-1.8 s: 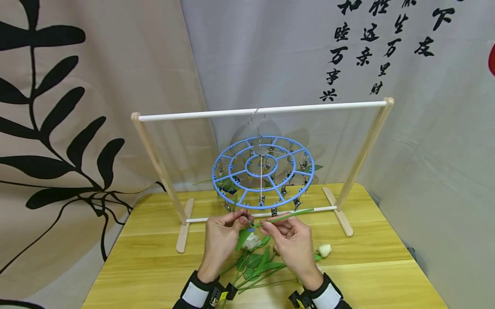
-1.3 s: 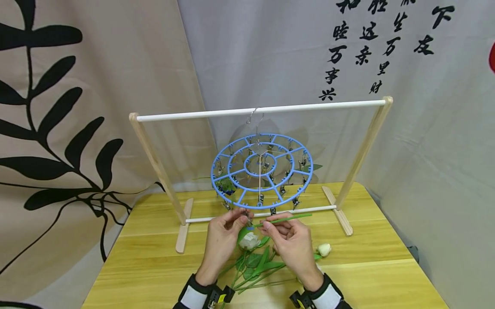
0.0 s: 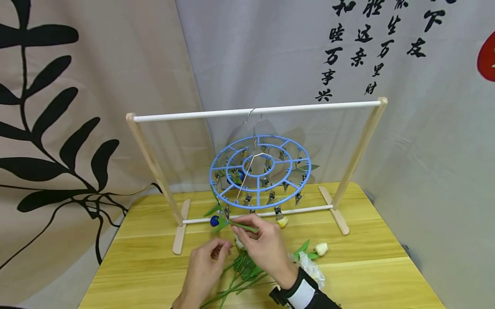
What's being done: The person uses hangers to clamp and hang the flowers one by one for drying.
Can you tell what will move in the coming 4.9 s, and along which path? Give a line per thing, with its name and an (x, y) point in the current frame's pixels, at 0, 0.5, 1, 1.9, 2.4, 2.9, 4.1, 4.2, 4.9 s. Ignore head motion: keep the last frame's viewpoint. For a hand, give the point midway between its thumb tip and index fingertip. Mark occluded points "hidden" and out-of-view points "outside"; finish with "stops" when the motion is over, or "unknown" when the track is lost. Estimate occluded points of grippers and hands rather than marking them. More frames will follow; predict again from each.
blue tulip: (235, 224) (247, 222) stops
white rose with leaves: (241, 251) (241, 251) (241, 251) (241, 251) (248, 251) (259, 247) (273, 238) (274, 237) (283, 237)
left hand: (227, 246) (230, 258) (224, 266) (230, 263) (234, 272) (236, 268) (242, 270) (242, 271) (238, 261)
right hand: (230, 225) (222, 232) (243, 250) (262, 250) (261, 252) (257, 255) (258, 251) (260, 249) (264, 247)

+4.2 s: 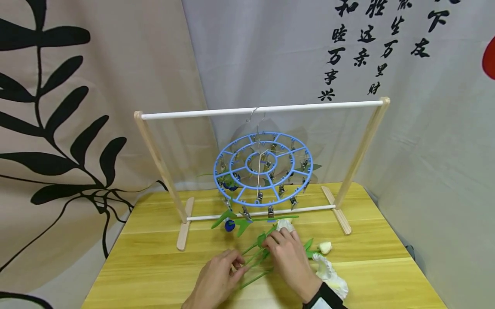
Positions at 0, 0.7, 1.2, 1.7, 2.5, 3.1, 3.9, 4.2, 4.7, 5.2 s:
white rose with leaves: (275, 232) (284, 232) (285, 234) (291, 233) (289, 234) (292, 235) (286, 242) (287, 237) (288, 240) (279, 242)
left hand: (244, 267) (240, 258) (240, 261) (237, 259) (245, 258) (245, 259) (251, 244) (263, 230) (269, 217) (265, 210)
right hand: (262, 246) (266, 244) (267, 246) (275, 242) (268, 244) (271, 240) (280, 235) (289, 236) (291, 234) (280, 233)

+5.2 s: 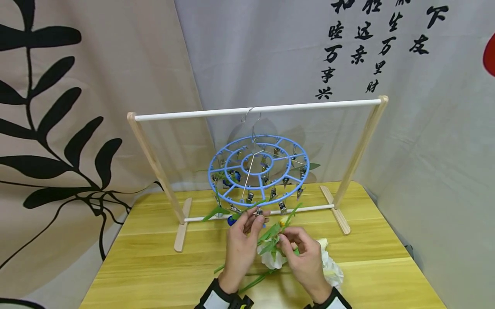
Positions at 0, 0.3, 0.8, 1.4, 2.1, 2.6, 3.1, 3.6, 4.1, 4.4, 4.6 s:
white rose with leaves: (274, 245) (266, 246) (258, 247) (254, 247) (252, 247) (251, 247) (248, 246) (247, 245) (247, 240) (243, 235) (238, 232)
left hand: (261, 212) (260, 213) (253, 213) (253, 218) (251, 217) (253, 219) (254, 219) (252, 216) (249, 214) (243, 212) (238, 209)
right hand: (276, 236) (268, 235) (261, 236) (257, 236) (255, 238) (255, 236) (253, 237) (252, 238) (253, 238) (258, 242) (262, 243)

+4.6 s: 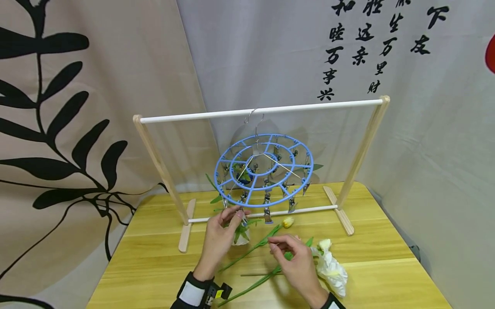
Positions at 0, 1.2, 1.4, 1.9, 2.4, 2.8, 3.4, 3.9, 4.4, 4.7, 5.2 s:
white rose with leaves: (241, 232) (222, 214) stops
pink tulip: (269, 276) (269, 276) (269, 276) (269, 276) (269, 276) (269, 275) (270, 267) (279, 247) (272, 245) stops
left hand: (241, 209) (216, 195) (216, 194) (213, 196) (207, 216) (215, 231) (230, 246) (248, 254) (265, 252) (259, 254) (251, 253)
right hand: (265, 243) (266, 250) (267, 251) (265, 263) (269, 273) (270, 273) (273, 259) (273, 245) (271, 247) (272, 242) (278, 238)

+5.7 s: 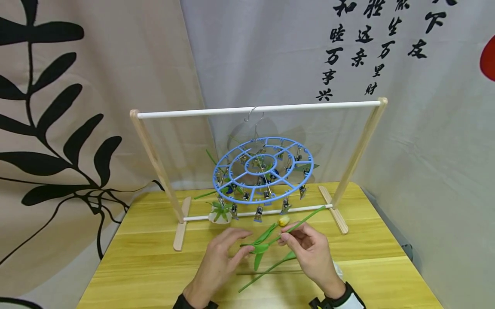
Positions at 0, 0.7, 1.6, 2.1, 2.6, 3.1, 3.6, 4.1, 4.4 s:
pink tulip: (272, 241) (273, 238) (273, 227) (272, 226) (271, 225) (270, 223) stops
left hand: (251, 241) (260, 212) (261, 212) (261, 213) (256, 211) (253, 211) stops
right hand: (280, 235) (279, 233) (279, 221) (279, 220) (278, 220) (277, 219) (276, 218) (274, 219) (273, 221)

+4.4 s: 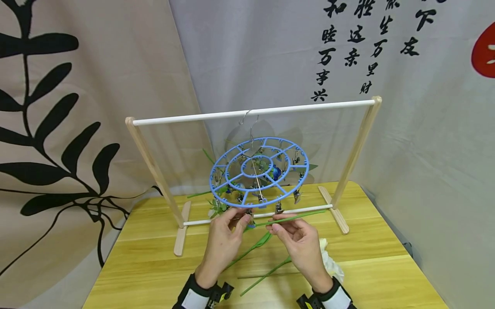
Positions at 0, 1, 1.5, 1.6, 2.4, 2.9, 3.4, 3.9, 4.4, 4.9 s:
pink tulip: (265, 224) (241, 218) (231, 215) (229, 215) (224, 209) (223, 210) (219, 210) stops
large ruffled white flower: (331, 267) (331, 267) (331, 267) (331, 267) (331, 267) (331, 267) (327, 270) (327, 265) (328, 262) (323, 246)
left hand: (249, 212) (233, 203) (225, 198) (223, 197) (217, 193) (215, 192) (216, 192) (211, 193) (209, 196) (200, 212)
right hand: (271, 223) (265, 256) (265, 269) (265, 271) (266, 275) (266, 275) (267, 274) (269, 270) (270, 266) (269, 261)

